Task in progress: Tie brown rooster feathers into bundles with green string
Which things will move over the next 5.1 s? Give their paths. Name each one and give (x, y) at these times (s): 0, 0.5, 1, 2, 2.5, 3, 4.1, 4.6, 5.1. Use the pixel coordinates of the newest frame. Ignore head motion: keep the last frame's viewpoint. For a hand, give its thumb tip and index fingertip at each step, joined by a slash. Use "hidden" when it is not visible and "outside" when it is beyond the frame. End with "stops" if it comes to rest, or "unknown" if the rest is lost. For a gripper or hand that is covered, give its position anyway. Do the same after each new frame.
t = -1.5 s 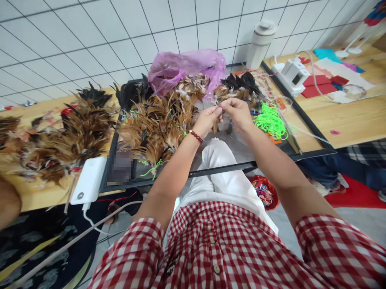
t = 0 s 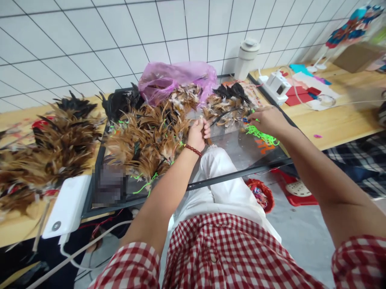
small bundle of brown rooster feathers: (205, 132) (207, 133) (209, 137) (223, 133) (206, 129) (219, 128) (206, 135) (209, 135) (211, 131)
piece of green string: (249, 126) (266, 107) (220, 118) (221, 126) (212, 119) (220, 123) (211, 115) (216, 135) (214, 125)
left hand: (204, 116)/(204, 124) (208, 116)/(207, 124) (213, 121)/(212, 129) (229, 128)/(225, 137) (207, 117)/(209, 124) (225, 122)/(221, 133) (208, 118)/(206, 126) (214, 118)/(210, 127) (218, 133)/(217, 141)
right hand: (250, 123)/(247, 123) (272, 86)/(277, 90) (225, 98)/(230, 102) (206, 120)/(212, 117) (212, 115)/(218, 115) (214, 107)/(222, 106) (217, 111)/(219, 113) (209, 132)/(211, 134) (213, 120)/(212, 124)

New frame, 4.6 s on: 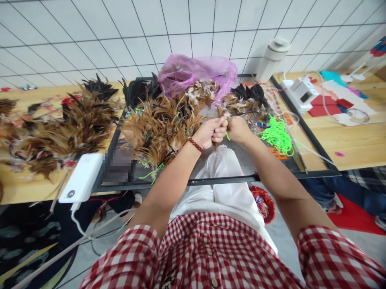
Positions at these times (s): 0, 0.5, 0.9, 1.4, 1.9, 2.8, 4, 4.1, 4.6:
small bundle of brown rooster feathers: (220, 133) (222, 130) (219, 126) (217, 123) (219, 127) (218, 125) (220, 128) stops
piece of green string: (227, 134) (227, 124) (221, 122) (217, 115) (215, 113) (224, 120) (214, 121) (214, 120) (219, 123)
left hand: (228, 117)/(222, 125) (229, 133)/(227, 140) (220, 125)/(221, 128) (220, 110)/(217, 123) (218, 111)/(217, 113) (221, 119)/(219, 119) (224, 124)/(223, 123) stops
right hand: (220, 131)/(222, 133) (227, 118)/(224, 122) (222, 125)/(222, 129) (219, 123)/(216, 119) (217, 121)/(223, 121) (226, 114)/(227, 113) (223, 117)/(226, 124) (225, 117)/(227, 123) (226, 114)/(229, 121)

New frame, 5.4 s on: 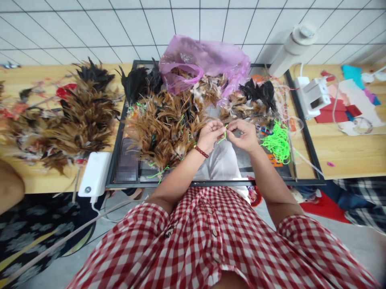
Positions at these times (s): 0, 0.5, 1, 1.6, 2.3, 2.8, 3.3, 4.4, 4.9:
piece of green string: (224, 135) (224, 131) (221, 128) (223, 129) (223, 129) (226, 128) (223, 126) (230, 123) (230, 122)
left hand: (229, 129)/(220, 126) (221, 134)/(222, 127) (216, 130)/(221, 123) (219, 134)/(225, 124) (219, 134)/(223, 123) (223, 137)/(226, 126) (213, 129)/(218, 121) (227, 127)/(225, 120) (219, 124)/(221, 128)
right hand: (227, 132)/(229, 134) (225, 134)/(227, 137) (221, 130)/(223, 127) (222, 130)/(223, 131) (226, 126)/(226, 129) (229, 123)/(229, 125) (231, 122)/(230, 125) (234, 119)/(234, 123) (243, 116)/(240, 120)

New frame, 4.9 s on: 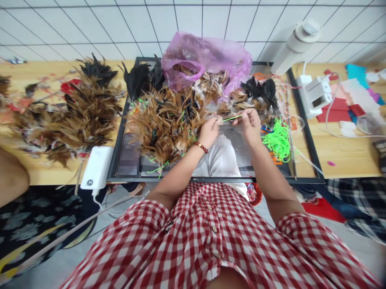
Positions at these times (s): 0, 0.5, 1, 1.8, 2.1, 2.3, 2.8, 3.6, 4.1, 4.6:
small bundle of brown rooster feathers: (217, 126) (221, 134) (224, 140) (226, 136) (223, 134) (222, 134) (222, 135) (220, 135) (221, 134) (222, 128)
piece of green string: (230, 119) (230, 130) (228, 137) (229, 124) (228, 126) (227, 129) (229, 134) (227, 133) (228, 134) (225, 125)
left hand: (219, 121)/(221, 125) (228, 120)/(226, 127) (237, 125)/(229, 134) (233, 123)/(231, 129) (230, 121)/(228, 129) (229, 121)/(226, 130) (232, 121)/(225, 132) (227, 119)/(224, 130) (228, 119)/(223, 129) (225, 122)/(221, 131)
right hand: (243, 113)/(241, 117) (232, 122)/(226, 114) (228, 128)/(227, 128) (229, 122)/(228, 124) (232, 122)/(224, 111) (229, 124)/(220, 114) (227, 125)/(222, 121) (229, 123)/(223, 112) (230, 120)/(225, 122) (228, 128)/(225, 128)

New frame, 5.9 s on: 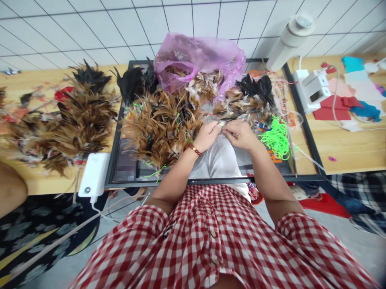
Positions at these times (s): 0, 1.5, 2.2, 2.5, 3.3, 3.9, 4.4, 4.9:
small bundle of brown rooster feathers: (219, 128) (223, 131) (216, 132) (215, 135) (221, 132) (217, 131) (216, 132) (219, 126)
piece of green string: (221, 126) (227, 127) (215, 118) (214, 118) (214, 120) (215, 122) (221, 124) (221, 127)
right hand: (223, 131)/(221, 135) (225, 126)/(223, 128) (224, 123)/(224, 126) (224, 123)/(225, 126) (225, 125)/(221, 127) (224, 125)/(225, 128) (224, 126)/(225, 128) (227, 130)/(226, 130)

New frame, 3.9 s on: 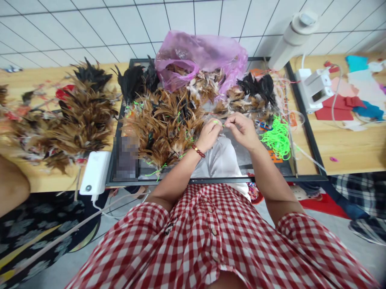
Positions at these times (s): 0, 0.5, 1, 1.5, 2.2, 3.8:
small bundle of brown rooster feathers: (218, 130) (217, 131) (220, 125) (219, 126) (222, 131) (226, 110)
piece of green string: (216, 121) (222, 123) (222, 127) (220, 123) (219, 124) (211, 119)
left hand: (220, 124)/(219, 132) (224, 122)/(223, 127) (226, 126)/(223, 128) (222, 121)/(225, 121) (224, 123)/(224, 122) (219, 119)/(214, 119)
right hand: (225, 124)/(226, 128) (225, 125)/(226, 128) (228, 130)/(227, 129) (219, 132)/(220, 132) (225, 127)/(224, 124) unknown

